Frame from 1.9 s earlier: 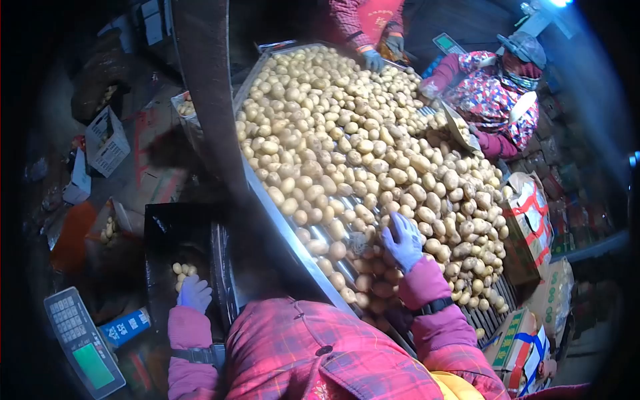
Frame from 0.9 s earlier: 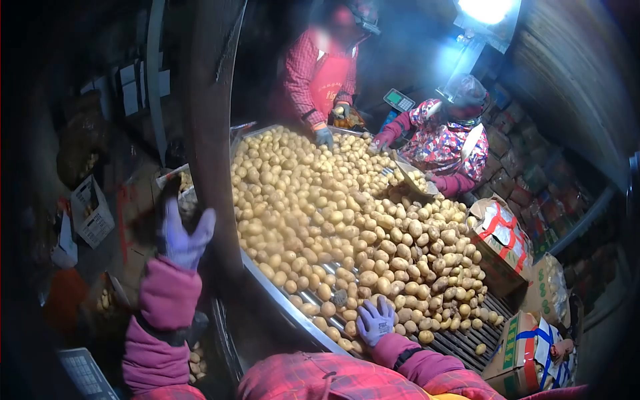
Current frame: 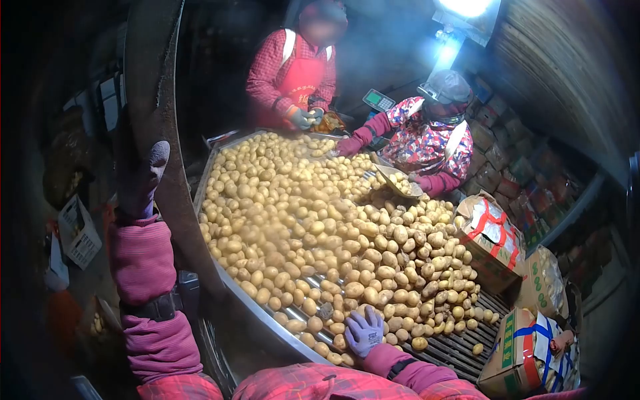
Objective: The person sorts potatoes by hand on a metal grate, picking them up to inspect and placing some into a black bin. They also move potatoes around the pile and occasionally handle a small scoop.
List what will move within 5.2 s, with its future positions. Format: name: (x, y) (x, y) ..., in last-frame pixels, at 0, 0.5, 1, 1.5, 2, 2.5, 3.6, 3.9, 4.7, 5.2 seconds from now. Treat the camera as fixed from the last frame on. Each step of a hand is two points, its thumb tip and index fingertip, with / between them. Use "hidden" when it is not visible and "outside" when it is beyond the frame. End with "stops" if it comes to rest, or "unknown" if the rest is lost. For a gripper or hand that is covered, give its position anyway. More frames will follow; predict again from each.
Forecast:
left hand: (158, 141)/(140, 112) (155, 145)/(134, 109) (152, 147)/(132, 112) (150, 152)/(127, 121) (141, 154)/(123, 128) (131, 159)/(114, 140) (133, 158)/(118, 138) (186, 217)/(151, 195) (306, 292)/(304, 273) (291, 265)/(292, 254)
right hand: (348, 330)/(348, 320) (348, 329)/(348, 319) (347, 331)/(347, 319) (346, 330)/(346, 319) (348, 327)/(357, 310) (350, 328)/(356, 311) stops

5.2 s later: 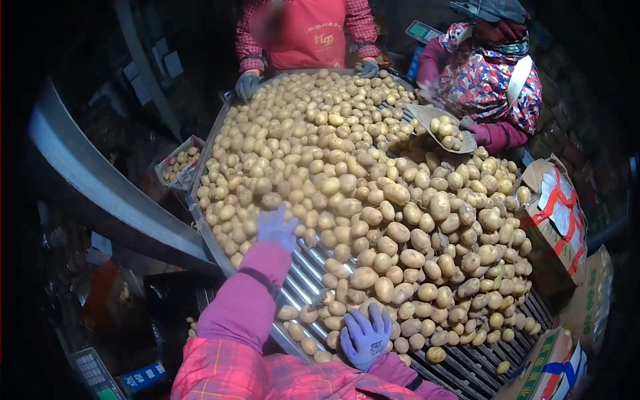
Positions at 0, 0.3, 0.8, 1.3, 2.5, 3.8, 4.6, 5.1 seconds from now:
left hand: (293, 236)/(295, 221) (303, 260)/(302, 238) (285, 299)/(280, 288) (282, 290)/(277, 271) (336, 321)/(334, 297) (353, 301)/(360, 274) stops
right hand: (346, 330)/(349, 316) (348, 329)/(351, 316) (366, 330)/(372, 311) (301, 328)/(301, 299) (417, 272)/(427, 256) (419, 273)/(429, 258) (420, 275)/(429, 257) (417, 278)/(427, 256)

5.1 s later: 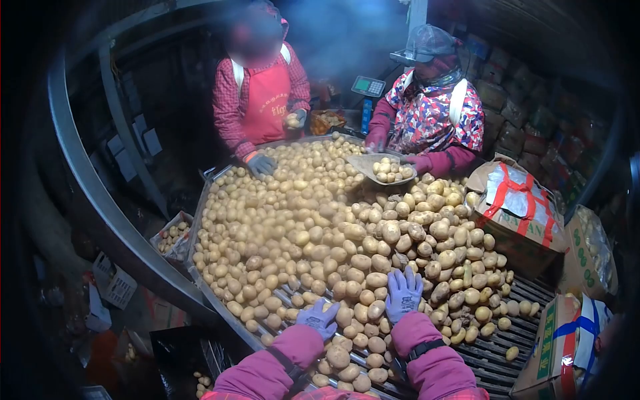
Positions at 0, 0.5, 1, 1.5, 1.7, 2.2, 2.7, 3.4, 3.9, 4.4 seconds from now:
left hand: (336, 325)/(338, 304) (336, 324)/(339, 305) (336, 324)/(339, 304) (336, 324)/(338, 304) (336, 324)/(338, 304) (336, 324)/(338, 304) (336, 324)/(338, 304) (337, 328)/(333, 310) (335, 330)/(333, 312) (276, 306)/(299, 307)

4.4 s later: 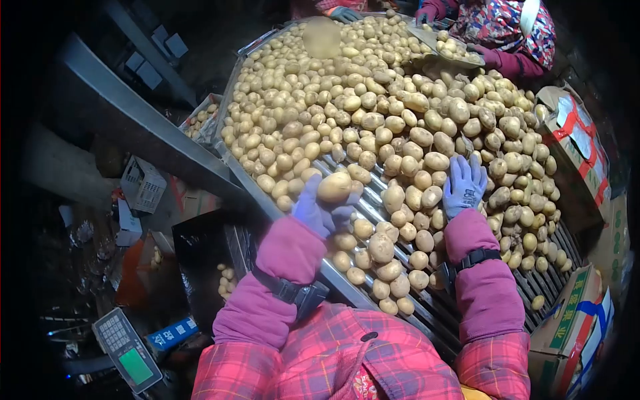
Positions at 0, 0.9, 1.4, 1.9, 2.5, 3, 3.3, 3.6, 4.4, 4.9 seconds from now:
smooth oval yellow potato: (334, 187) (344, 205) (350, 214) (371, 210) (354, 243) (343, 259) (340, 270) (329, 272) (215, 279) hidden
large round potato: (381, 248) (381, 248) (381, 248) (381, 248) hidden hidden hidden (356, 236) (203, 262) hidden
left hand: (317, 176)/(345, 180) (399, 255)/(385, 236) (341, 216)/(349, 198) (353, 208)/(362, 192) (353, 224)/(367, 215) (341, 232)/(357, 234) (339, 241)/(357, 236) (320, 223)/(353, 227) (195, 260)/(188, 253) (337, 232)/(342, 213)
right hand: (449, 177)/(454, 157) (449, 178)/(454, 158) (448, 178)/(454, 157) (447, 180)/(451, 159) (406, 215)/(401, 211) (387, 255)/(393, 232) (373, 253)/(378, 228) (383, 206)/(369, 198) (454, 183)/(457, 169) (447, 187)/(451, 172)

